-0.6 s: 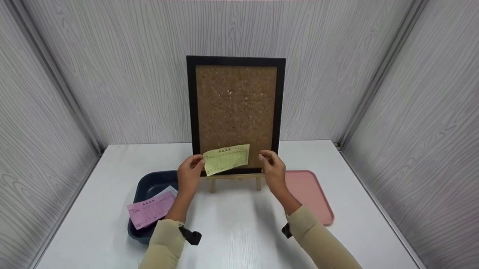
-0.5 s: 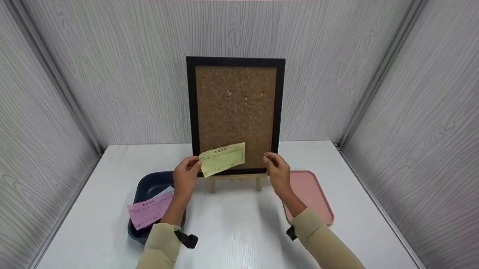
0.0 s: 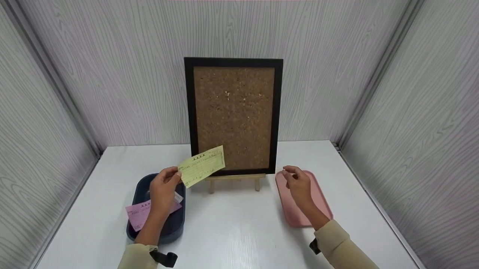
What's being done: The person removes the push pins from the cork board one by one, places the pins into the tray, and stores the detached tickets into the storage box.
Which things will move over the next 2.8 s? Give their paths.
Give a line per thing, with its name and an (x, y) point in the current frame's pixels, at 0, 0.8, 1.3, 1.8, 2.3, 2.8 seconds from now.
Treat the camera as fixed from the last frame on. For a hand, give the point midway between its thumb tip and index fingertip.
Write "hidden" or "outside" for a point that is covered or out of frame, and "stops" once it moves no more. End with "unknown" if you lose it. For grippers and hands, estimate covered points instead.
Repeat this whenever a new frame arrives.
yellow paper ticket: (202, 166) (162, 184) (155, 193) (157, 198) (163, 200) (166, 200)
small push pin: (284, 170) (296, 188) (297, 190) (299, 192) stops
left hand: (177, 165) (136, 186) (129, 195) (134, 200) (141, 200) (146, 203)
right hand: (279, 166) (293, 184) (294, 188) (295, 188) (296, 189) (299, 190)

